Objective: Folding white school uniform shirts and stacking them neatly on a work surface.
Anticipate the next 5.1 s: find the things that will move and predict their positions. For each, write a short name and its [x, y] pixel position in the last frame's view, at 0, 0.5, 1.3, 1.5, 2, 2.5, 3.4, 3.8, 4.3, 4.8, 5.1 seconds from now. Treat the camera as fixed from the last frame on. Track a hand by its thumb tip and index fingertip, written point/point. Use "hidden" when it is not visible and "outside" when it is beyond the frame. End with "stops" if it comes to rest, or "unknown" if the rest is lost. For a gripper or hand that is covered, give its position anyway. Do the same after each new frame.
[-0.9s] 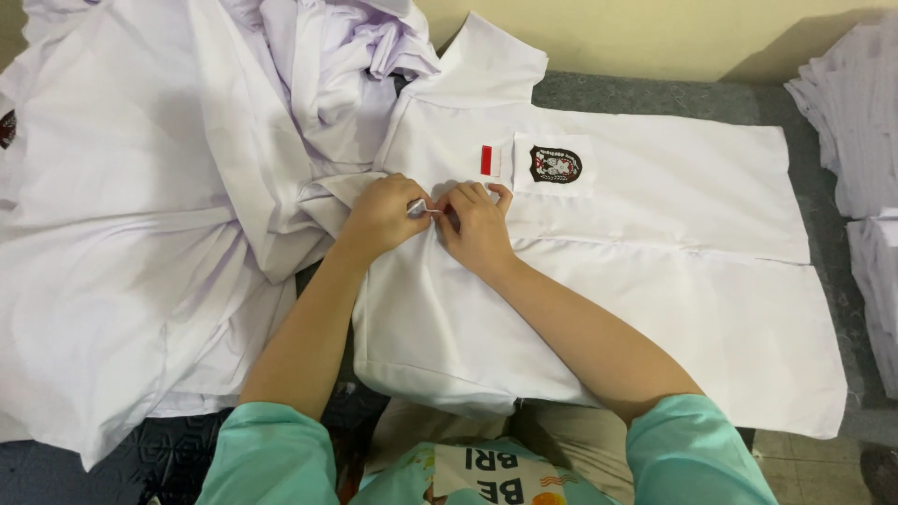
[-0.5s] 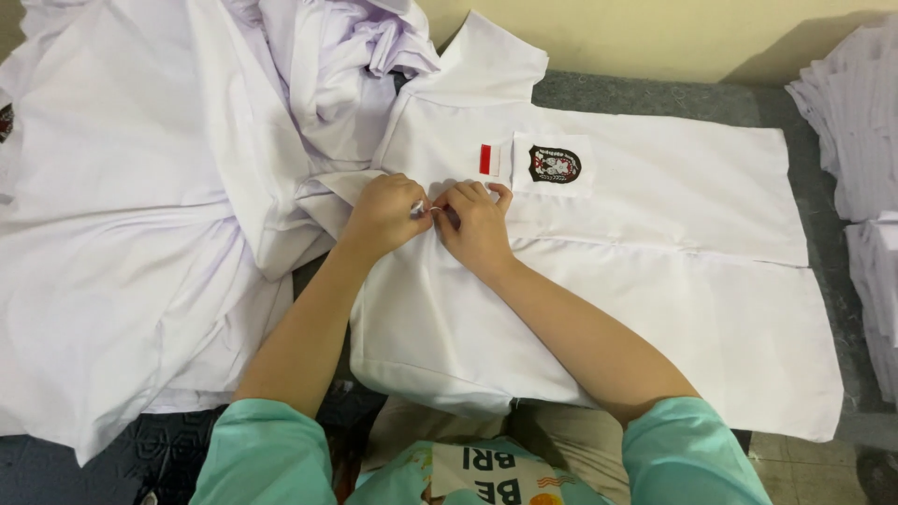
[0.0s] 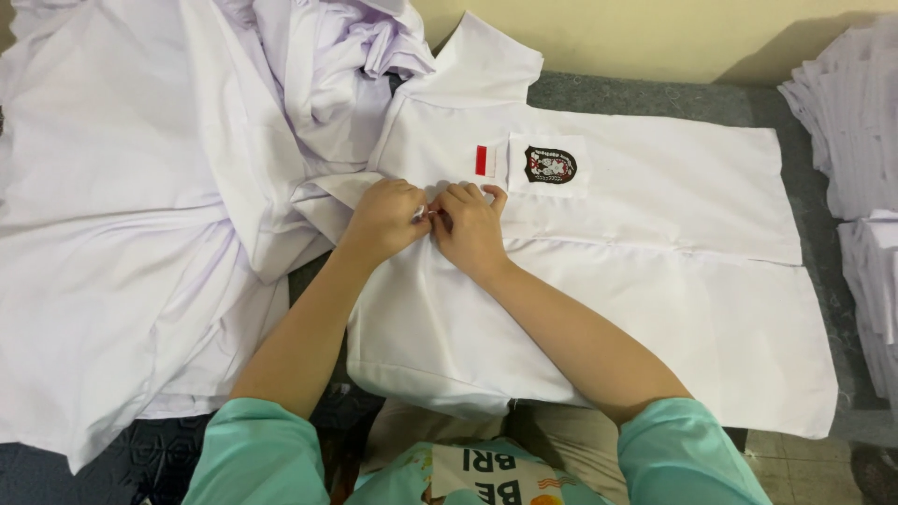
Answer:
right hand: [434, 216]/[435, 212] [434, 218]/[436, 215] [430, 219]/[433, 215] [433, 218]/[433, 218] [433, 212]/[428, 218] [429, 216]/[435, 212] [427, 206]/[427, 210] [425, 200]/[426, 211] [429, 208]/[431, 203] [428, 214]/[431, 215] [426, 221]/[435, 217]

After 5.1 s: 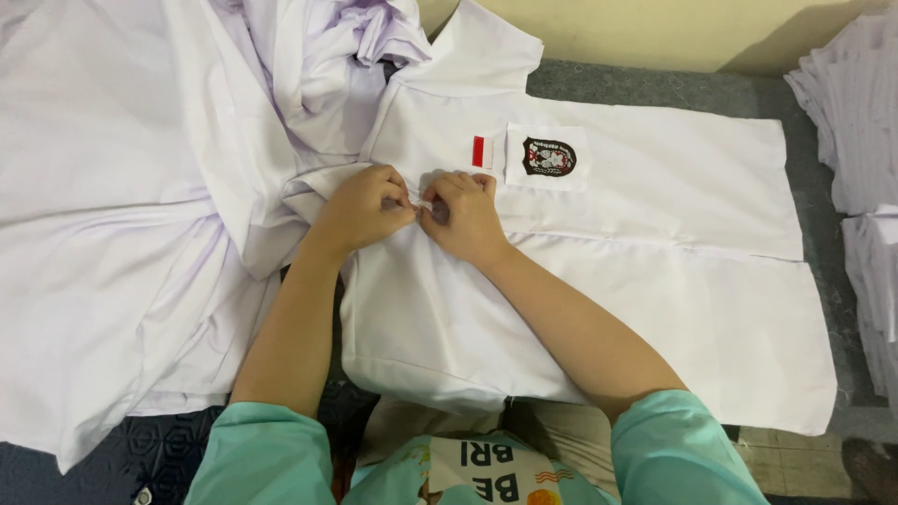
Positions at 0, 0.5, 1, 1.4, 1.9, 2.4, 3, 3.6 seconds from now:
left hand: [413, 220]/[401, 216] [410, 216]/[404, 197] [412, 209]/[405, 199] [415, 208]/[410, 199] [412, 207]/[408, 193] [406, 207]/[405, 192] [397, 189]/[398, 178] [359, 172]/[364, 163]

